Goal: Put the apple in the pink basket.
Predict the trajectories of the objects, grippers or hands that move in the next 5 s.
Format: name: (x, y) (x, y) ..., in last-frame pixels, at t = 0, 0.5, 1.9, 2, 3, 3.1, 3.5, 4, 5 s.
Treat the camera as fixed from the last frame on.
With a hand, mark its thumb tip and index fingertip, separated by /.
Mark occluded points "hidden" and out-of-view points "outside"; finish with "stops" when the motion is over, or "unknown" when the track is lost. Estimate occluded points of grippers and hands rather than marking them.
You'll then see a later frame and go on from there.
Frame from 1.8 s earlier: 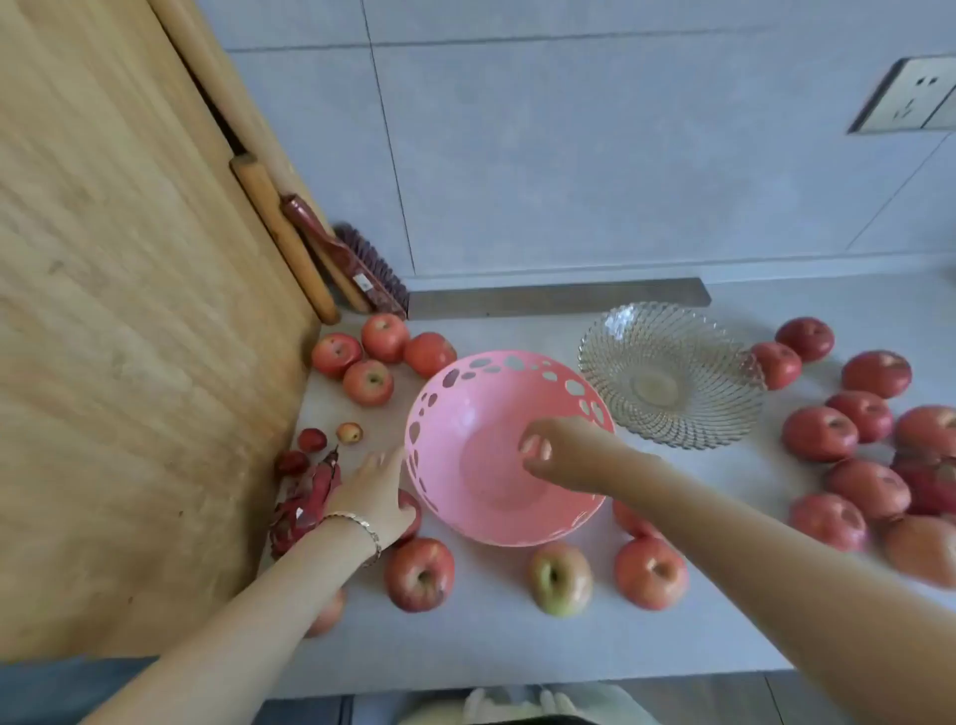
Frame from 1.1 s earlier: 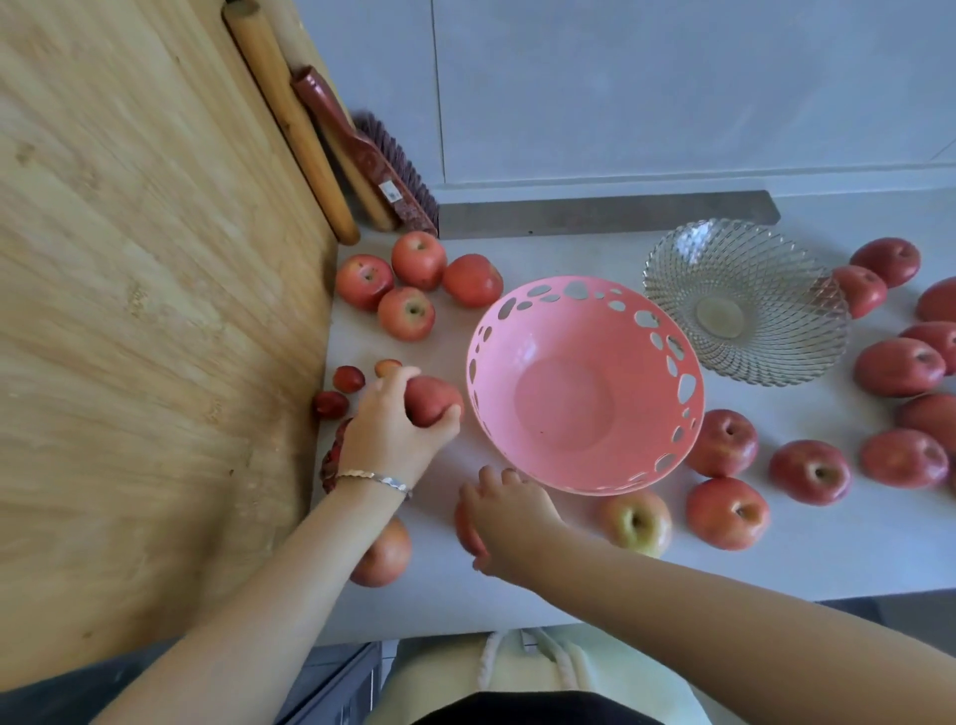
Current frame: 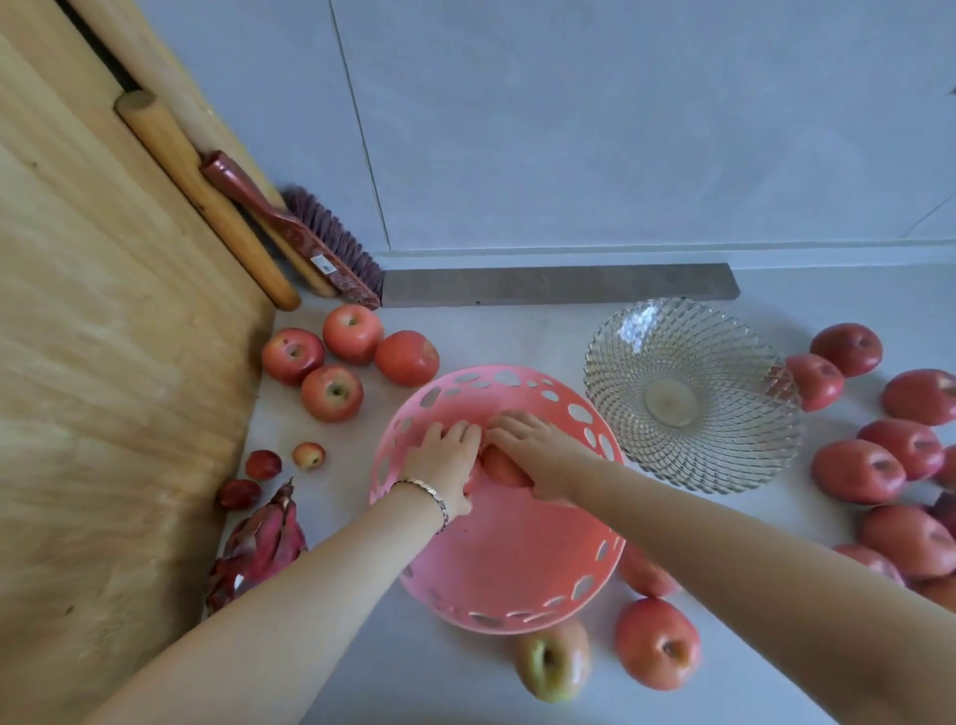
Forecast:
small red apple: (460, 469) (468, 447) (484, 516) (484, 518) (475, 505) (475, 505) (475, 505) (477, 538) (459, 484)
red-orange apple: (508, 457) (518, 451) (544, 473) (544, 473) (507, 435) stops
dark red apple: (648, 565) (648, 565) (650, 553) (653, 550) (533, 505) (528, 500) (528, 491) stops
yellow-green apple: (553, 659) (553, 659) (553, 659) (553, 659) (553, 659) (553, 659) (553, 659) (553, 659) (607, 670)
left hand: (465, 493)/(470, 440) (479, 480)/(451, 419) (475, 501)/(482, 437) (477, 500)/(483, 436) (521, 467)/(516, 399) (512, 469)/(510, 398) (493, 465)/(493, 392) (496, 543)/(461, 491) (467, 505)/(452, 439)
right hand: (531, 471)/(483, 432) (509, 482)/(525, 420) (628, 576)/(654, 522) (632, 573)/(655, 516) (527, 550)/(533, 473) (526, 542)/(521, 464) (508, 514)/(515, 423) (537, 499)/(531, 438) (577, 693)/(577, 613)

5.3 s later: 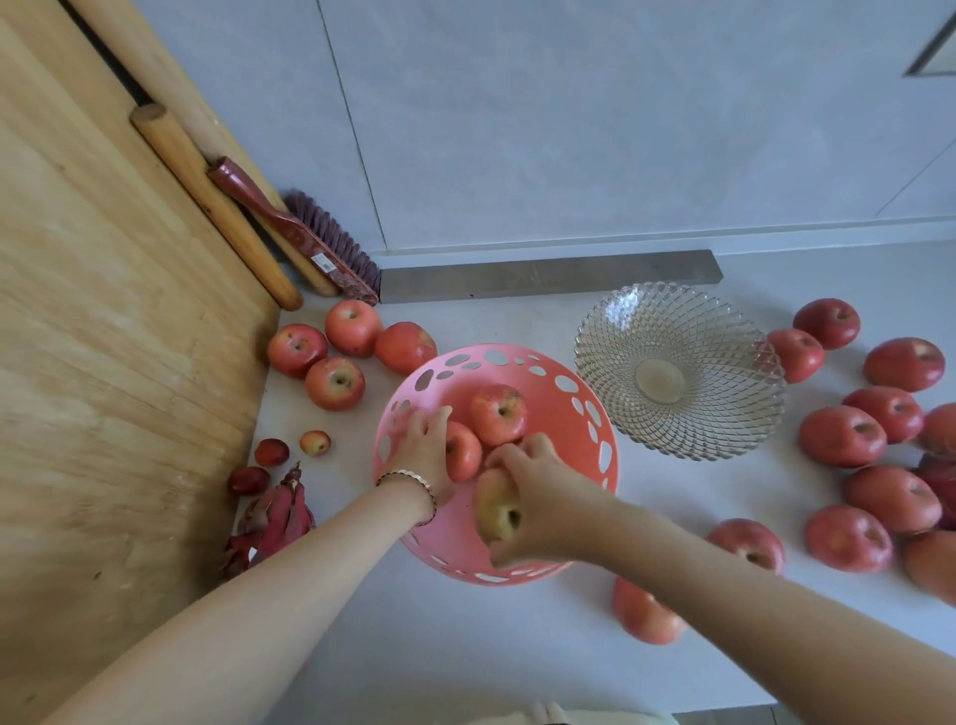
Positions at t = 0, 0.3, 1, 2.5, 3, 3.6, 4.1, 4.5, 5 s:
yellow-green apple: (503, 505) (474, 518) (486, 510) hidden hidden (481, 514) stops
orange-red apple: (650, 607) (650, 607) (650, 607) (574, 504) (494, 476) (411, 423) stops
pinkish-red apple: (745, 550) (745, 550) (745, 550) (745, 550) (716, 534) (454, 389) stops
left hand: (450, 477)/(443, 403) (431, 476)/(443, 440) (494, 501)/(455, 500) (610, 558)/(591, 461) (528, 521)/(501, 453) (446, 446)/(410, 392) (451, 450)/(406, 396) (442, 452)/(392, 392) (442, 445)/(384, 382)
right hand: (490, 558)/(491, 474) (450, 553)/(468, 488) (529, 507)/(524, 434) (628, 548)/(618, 480) (676, 546)/(696, 503) (455, 431)/(442, 364) (471, 434)/(477, 369) (462, 451)/(480, 381) (459, 459)/(473, 387)

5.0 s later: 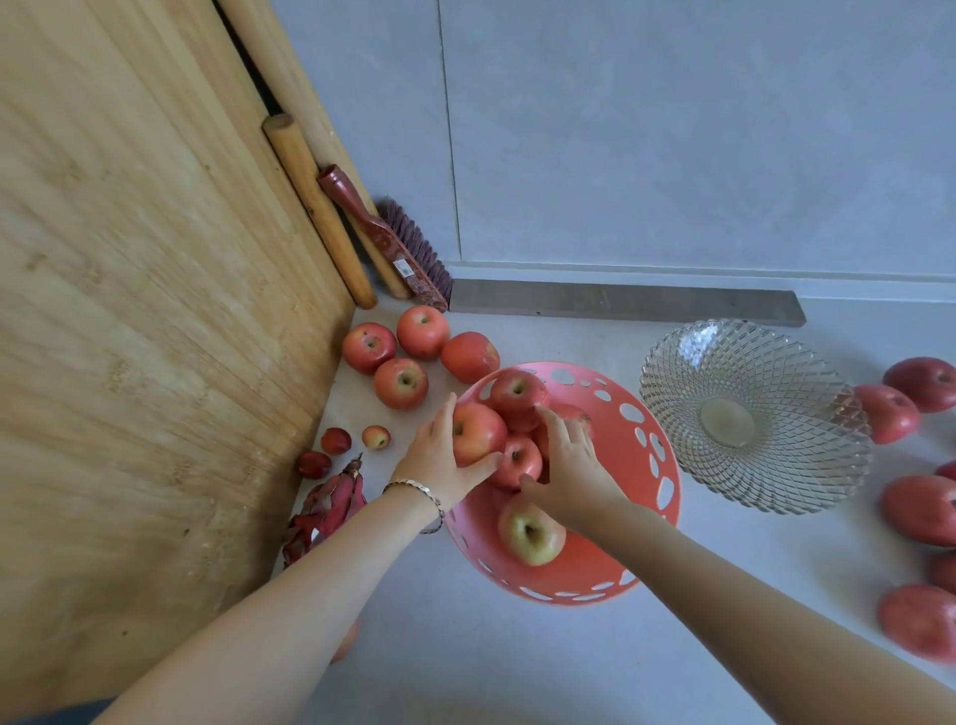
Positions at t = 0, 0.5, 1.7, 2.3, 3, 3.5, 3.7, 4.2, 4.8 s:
orange-yellow apple: (338, 637) (338, 637) (489, 511) (479, 505) stops
red apple with green top: (400, 383) (400, 383) (400, 383) (400, 383) (400, 383) (402, 383) (405, 383) (527, 389) (615, 432)
left hand: (502, 457)/(451, 389) (370, 564)/(344, 535) (468, 476)/(479, 405) (453, 466)/(484, 402) (454, 465)/(486, 400) (411, 414)/(413, 364) (421, 403)/(415, 355) (552, 439)/(534, 319) (532, 455)/(538, 395)
right hand: (518, 474)/(538, 404) (494, 503)/(493, 438) (466, 550)/(484, 472) (453, 502)/(509, 461) (467, 496)/(506, 451) (492, 421)/(486, 397) (507, 419)/(497, 400) (501, 458)/(493, 343) (595, 462)/(610, 397)

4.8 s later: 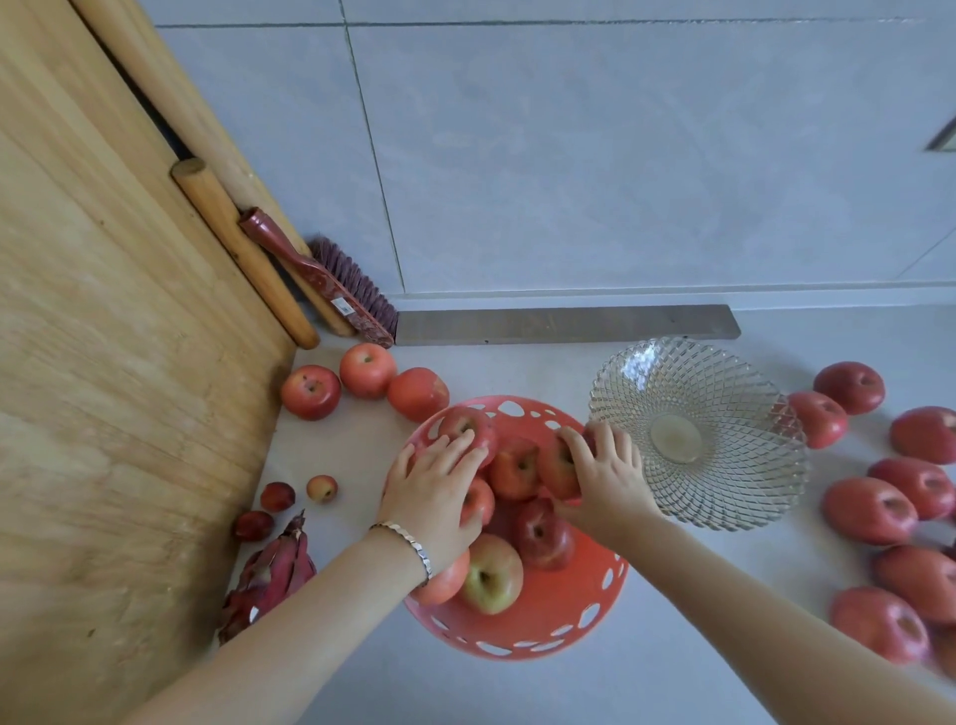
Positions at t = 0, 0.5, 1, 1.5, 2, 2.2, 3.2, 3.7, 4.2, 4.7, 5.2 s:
red apple with green top: (566, 463) (571, 476) (571, 470) (572, 463) (576, 474) (579, 480) stops
bright red apple: (418, 393) (418, 393) (424, 398) (521, 406) (539, 429) (544, 429) (530, 430) stops
deep red apple: (311, 392) (311, 392) (311, 392) (311, 392) (311, 392) (311, 392) (311, 392) (315, 387) (319, 390) (440, 441) (468, 537)
light red apple: (367, 369) (367, 369) (367, 369) (367, 369) (367, 369) (367, 369) (367, 369) (365, 368) (381, 380) (564, 461) (585, 559)
left hand: (482, 499)/(485, 434) (465, 465)/(472, 425) (415, 419)/(444, 369) (515, 445)/(544, 372) (545, 466)/(568, 414) (545, 462)/(571, 419) (433, 413)/(444, 379) (338, 407)/(322, 360) (337, 409)/(329, 365) (463, 488)/(451, 395) (495, 582)/(483, 473)
right hand: (549, 496)/(559, 428) (526, 440)/(537, 399) (500, 380)/(494, 372) (549, 489)/(556, 434) (553, 503)/(567, 435) (561, 515)/(566, 441) (518, 445)/(510, 397) (372, 383)/(355, 346) (372, 407)/(371, 347) (543, 491)/(542, 421) (557, 602)/(562, 508)

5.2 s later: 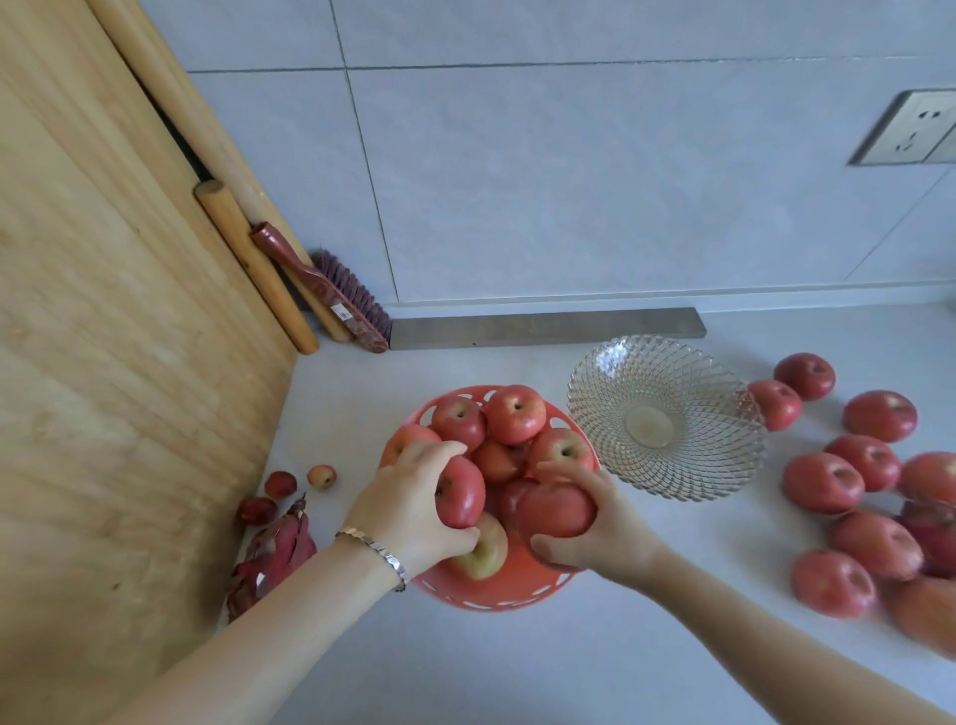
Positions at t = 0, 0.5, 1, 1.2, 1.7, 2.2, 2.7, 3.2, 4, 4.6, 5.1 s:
deep red apple: (453, 492) (451, 515) (490, 558) (492, 559) (488, 558) (480, 564) stops
light red apple: (557, 513) (527, 547) (553, 524) (551, 532) stops
tiny yellow-red fruit: (321, 477) (321, 477) (321, 477) (321, 477) (321, 477) (321, 477) (321, 477) (378, 480) (489, 486) (481, 492) (480, 503)
tiny red fruit: (279, 484) (279, 484) (279, 484) (279, 484) (279, 484) (279, 484) (288, 486) (296, 488) (336, 421) (361, 467) (373, 470)
tiny dark red fruit: (257, 510) (257, 510) (257, 510) (257, 510) (257, 510) (257, 510) hidden hidden (345, 457) (375, 510) (385, 513)
left hand: (477, 533)/(466, 441) (483, 554)/(463, 461) (498, 587)/(512, 497) (517, 588)/(515, 500) (511, 594)/(502, 524) (490, 545)/(484, 490) (302, 482)/(277, 463) (292, 505)/(295, 476) (352, 430)/(340, 403) (380, 477)/(373, 453) (394, 478)/(389, 452)
right hand: (532, 548)/(535, 467) (511, 588)/(528, 544) (544, 555)/(535, 496) (546, 563)/(526, 503) (528, 577)/(522, 502) (513, 562)/(501, 479) (345, 485)/(329, 469) (326, 473)/(320, 460) (486, 493)/(488, 483) (472, 494)/(485, 485) (471, 494)/(484, 478)

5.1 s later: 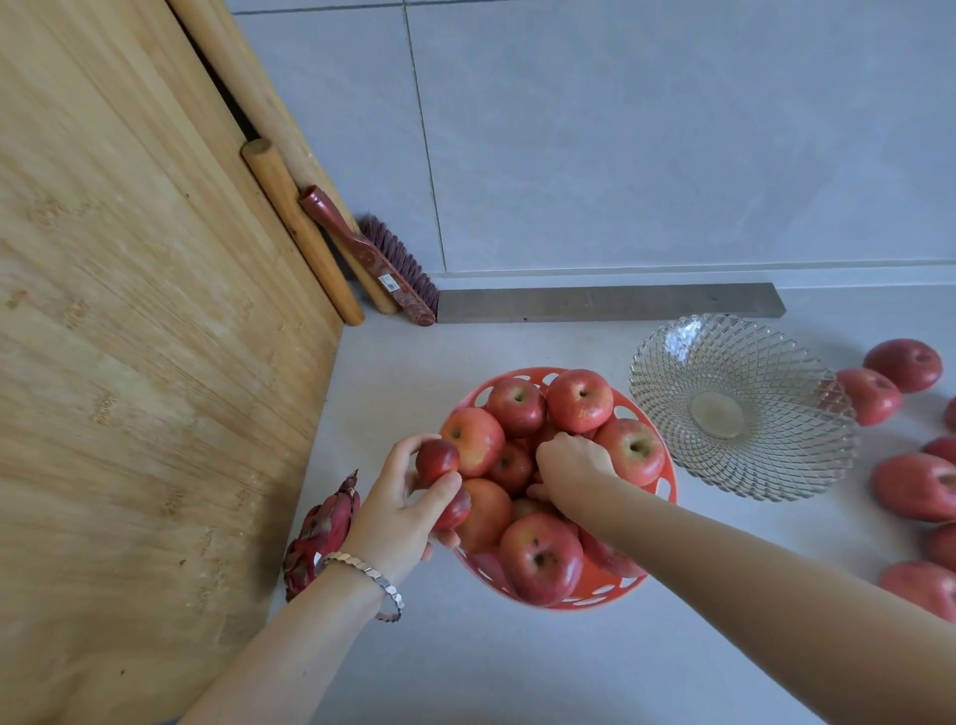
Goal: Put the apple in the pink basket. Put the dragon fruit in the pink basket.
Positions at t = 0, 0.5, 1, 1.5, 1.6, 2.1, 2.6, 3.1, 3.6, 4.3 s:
tiny red fruit: (436, 460) (551, 489) (601, 595) (600, 596) (600, 597) (670, 497) (671, 501) (670, 510) hidden hidden
tiny dark red fruit: (451, 508) (465, 542) (477, 575) (487, 581) (486, 582) (499, 548) (559, 578) (611, 605) stops
dragon fruit: (321, 541) (321, 541) (321, 541) (321, 541) (321, 541) (321, 541) (321, 541) (321, 541) (321, 541) (418, 452)
left hand: (458, 470)/(455, 443) (566, 518)/(585, 465) (501, 568)/(499, 552) (503, 593)/(489, 552) (499, 590)/(486, 544) (521, 552)/(512, 529) (604, 630)/(618, 595) (603, 638)/(610, 593) (480, 526)/(442, 467) (461, 449)/(394, 395)
right hand: (529, 481)/(541, 465) (525, 494)/(527, 479) (611, 649)/(596, 603) (606, 666)/(590, 591) (608, 661)/(588, 593) (656, 512)/(656, 480) (659, 531)/(660, 487) (650, 533)/(645, 498) (628, 527)/(613, 491) (551, 498)/(555, 438)

